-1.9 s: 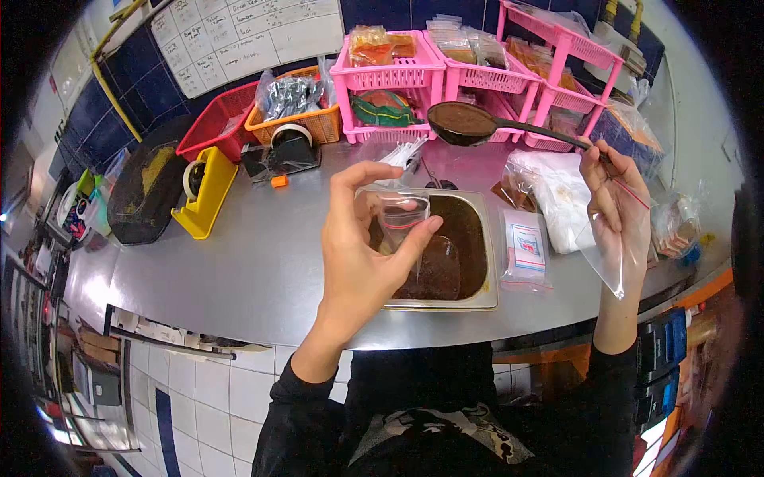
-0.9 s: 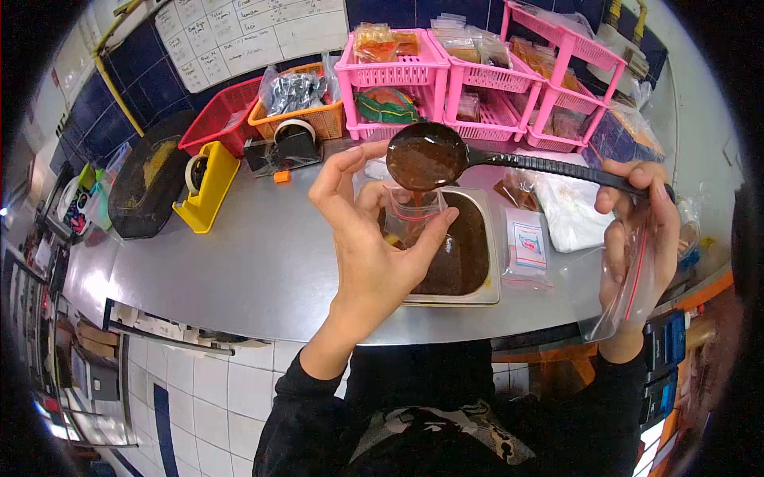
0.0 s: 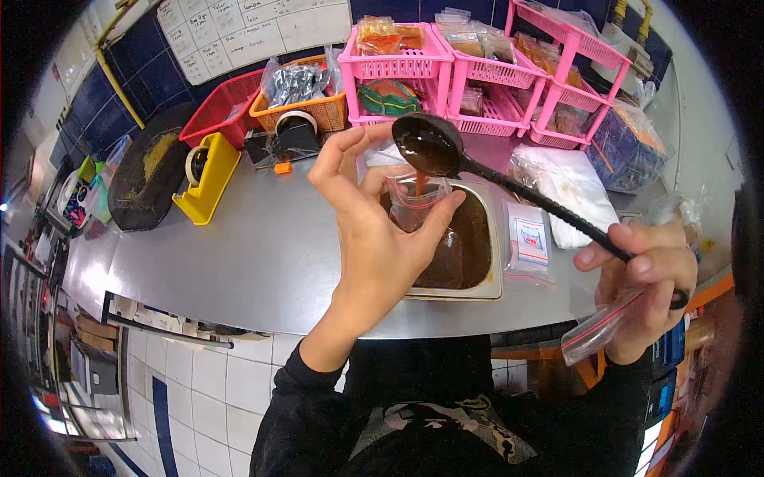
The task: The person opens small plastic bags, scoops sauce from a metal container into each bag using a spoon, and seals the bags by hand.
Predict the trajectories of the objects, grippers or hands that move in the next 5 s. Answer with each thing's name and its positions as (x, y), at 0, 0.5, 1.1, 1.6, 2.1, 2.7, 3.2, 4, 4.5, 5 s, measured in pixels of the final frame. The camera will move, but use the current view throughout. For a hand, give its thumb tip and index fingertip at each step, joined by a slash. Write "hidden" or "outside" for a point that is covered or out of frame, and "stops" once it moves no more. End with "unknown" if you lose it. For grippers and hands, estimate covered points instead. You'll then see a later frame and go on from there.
black plastic ladle: (475, 168) (459, 188) (487, 137) (481, 188) (464, 262) stops
small clear zip bag: (417, 202) (415, 198) (419, 195) (355, 204) (477, 369) (501, 376) (495, 384) (515, 180) stops
small clear zip bag: (599, 324) (565, 335) (609, 264) (588, 257) hidden hidden hidden (578, 288) (542, 357) (505, 347)
left hand: (452, 193)/(364, 125) (451, 194)/(365, 124) (455, 194)/(360, 120) (398, 206)/(270, 147) (510, 387)/(472, 336) (500, 379)/(485, 344) (497, 374)/(488, 348) (494, 373)/(507, 346) (512, 364)/(516, 357) (502, 356)/(504, 349)
right hand: (676, 293)/(636, 261) (564, 327)/(579, 326) (653, 184)/(622, 164) (593, 179)/(570, 176) (485, 376)/(504, 350) (537, 383)/(529, 377) (526, 384)/(530, 376) (598, 224)/(592, 207) (541, 337)/(560, 333) (509, 358)/(511, 349)

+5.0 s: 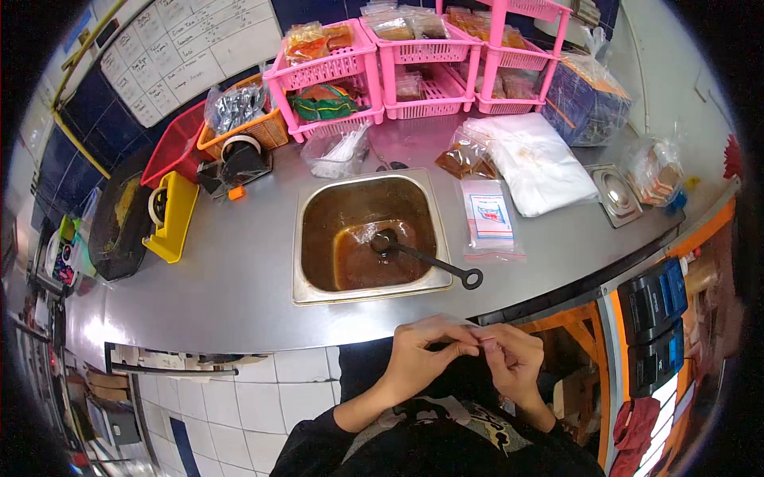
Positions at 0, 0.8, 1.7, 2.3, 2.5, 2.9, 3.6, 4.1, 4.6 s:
black plastic ladle: (413, 253) (413, 253) (413, 253) (406, 257) (407, 240) (385, 251) (371, 255) (389, 231) (407, 234)
small clear zip bag: (473, 334) (495, 352) (464, 336) (270, 282) (273, 278) (280, 239) (279, 239) (276, 247) (278, 250)
left hand: (471, 344)/(471, 336) (481, 351)/(499, 316) (436, 365)/(448, 333) (286, 229)/(294, 241) (297, 226)/(303, 234) (314, 202)/(318, 207) (319, 204)/(325, 208) (317, 209)/(321, 211) (318, 213)/(326, 217)
right hand: (479, 345)/(479, 335) (486, 337)/(482, 330) (471, 342)/(475, 308) (478, 242)/(467, 228) (484, 230)/(471, 220) (451, 279)/(439, 280) (442, 292)/(438, 275) (467, 259)/(461, 252) (496, 250)/(479, 245)

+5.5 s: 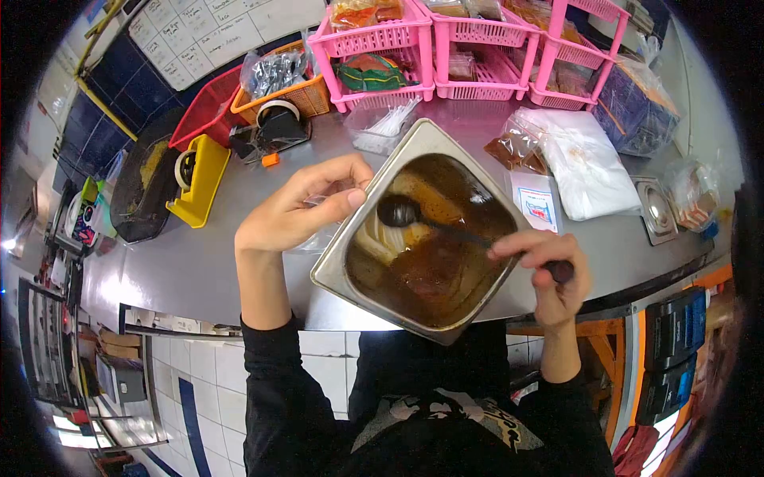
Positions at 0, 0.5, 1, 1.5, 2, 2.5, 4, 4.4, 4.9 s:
black plastic ladle: (439, 227) (461, 245) (472, 277) (460, 236) (460, 233) (489, 243) (488, 204) (507, 172) (512, 152)
square metal sauce container: (421, 234) (422, 232) (427, 231) (430, 230) (429, 230) (435, 230) (388, 240) stops
small clear zip bag: (315, 234) (315, 236) (319, 239) (318, 234) (317, 235) (327, 240) (229, 255) (212, 241) (264, 222)
left hand: (363, 195)/(367, 196) (360, 194)/(363, 196) (364, 197)/(365, 197) (367, 194)/(367, 196) (369, 197)/(369, 199) (379, 200)/(377, 201) (223, 250)/(216, 217) (157, 246)/(195, 207) (283, 253)/(275, 183)
right hand: (536, 265)/(527, 257) (545, 271)/(531, 262) (497, 344)/(509, 318) (492, 320)/(507, 296) (493, 326)/(504, 300) (566, 302)/(549, 288) (605, 207)/(589, 207) (630, 196)/(612, 187) (640, 186)/(621, 176)

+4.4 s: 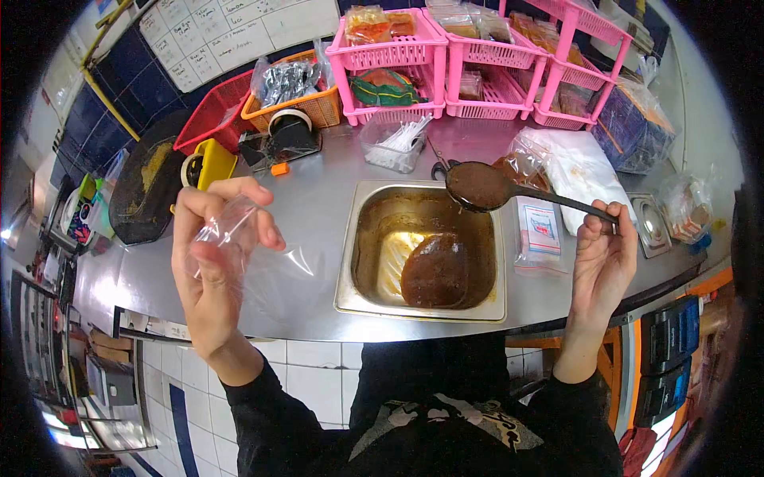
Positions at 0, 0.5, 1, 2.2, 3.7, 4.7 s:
black plastic ladle: (519, 191) (526, 173) (534, 146) (500, 168) (480, 188) (487, 231)
small clear zip bag: (253, 248) (316, 231) (391, 224) (419, 230) (422, 215) (389, 210)
left hand: (196, 251)/(229, 211) (339, 264)/(323, 193) (411, 247)/(383, 238) (449, 247)/(366, 150) (448, 241)/(354, 138) (420, 230)/(311, 129)
right hand: (630, 214)/(614, 206) (639, 205)/(623, 196) (651, 192)/(635, 179) (682, 234)/(656, 218) (627, 391)/(626, 339) (600, 205)/(583, 213)

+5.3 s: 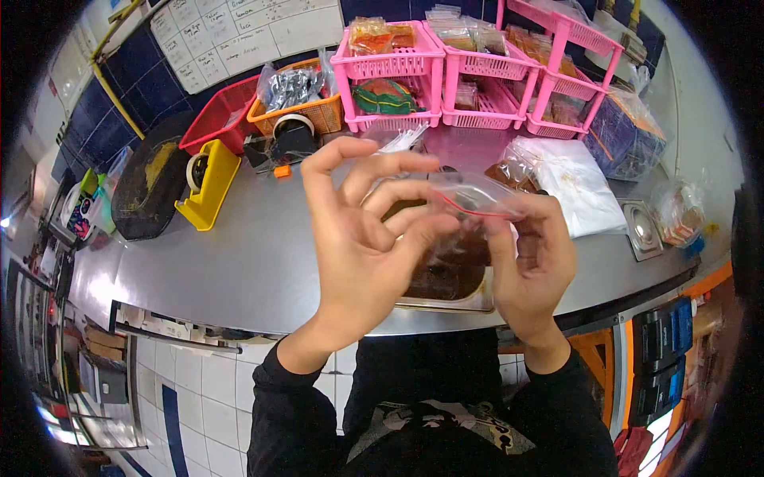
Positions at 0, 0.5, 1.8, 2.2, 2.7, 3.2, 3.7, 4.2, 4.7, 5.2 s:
small clear zip bag: (463, 222) (465, 230) (520, 155) (514, 170) stops
small clear zip bag: hidden hidden hidden hidden hidden hidden hidden (555, 279) (514, 339) (513, 353)
labelled pack of zip bags: (529, 234) (529, 234) (529, 234) (529, 234) (529, 240) (531, 248) (546, 240) (540, 250) stops
left hand: (460, 230)/(374, 139) (454, 207)/(405, 159) (424, 60)/(408, 40) (325, 147)/(320, 138) (340, 166)/(337, 155) (341, 167)/(339, 156) (345, 169)/(343, 158) (342, 167)/(342, 155) (507, 369)/(512, 347) (501, 374)/(512, 367)
right hand: (483, 219)/(496, 200) (503, 218)/(503, 210) (547, 132)/(545, 116) (542, 267)/(544, 249) (552, 260)/(556, 255) (552, 278)/(561, 272) (564, 264)/(563, 256) (560, 284)/(563, 279) (504, 357)/(516, 352) (518, 373)/(527, 365)

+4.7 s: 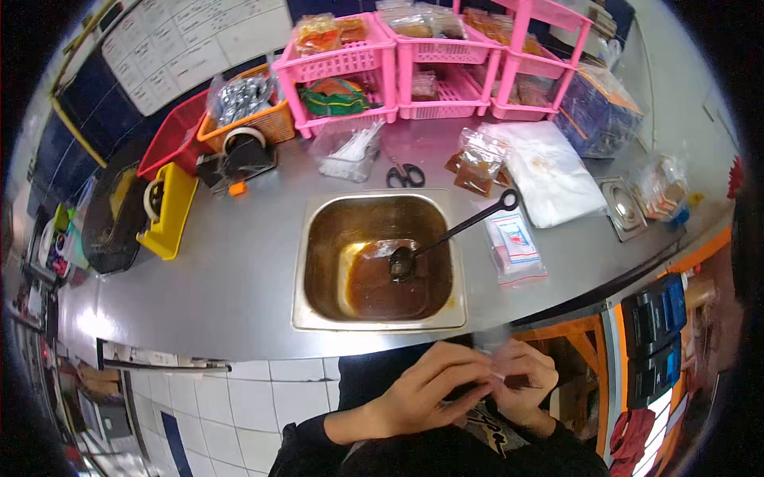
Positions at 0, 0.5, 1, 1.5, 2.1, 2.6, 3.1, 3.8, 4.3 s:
black plastic ladle: (434, 242) (434, 242) (434, 242) (434, 242) (434, 242) (428, 247) (390, 249) (329, 314) (345, 326)
square metal sauce container: (378, 262) (378, 262) (378, 262) (378, 262) (378, 262) (380, 262) (368, 235) (280, 236) (293, 248)
small clear zip bag: (492, 353) (492, 366) (505, 362) (489, 363) (389, 373) (341, 374) (304, 292) (217, 323) (226, 331)
clear tub of white plastic spoons: (349, 151) (349, 151) (349, 151) (349, 151) (349, 151) (349, 151) (349, 151) (349, 151) (361, 172)
left hand: (485, 387)/(488, 366) (482, 389)/(492, 382) (506, 375)/(514, 373) (495, 389)/(510, 377) (428, 402)/(451, 382) (313, 335)/(325, 317) (294, 258)/(291, 233) (191, 261)/(190, 236) (193, 273)/(198, 238)
right hand: (483, 370)/(495, 366) (500, 385)/(508, 378) (521, 371)/(537, 368) (505, 384)/(502, 381) (432, 403)/(424, 389) (486, 212)/(475, 202) (450, 271)/(429, 272) (423, 134)/(410, 114) (367, 169)/(365, 164)

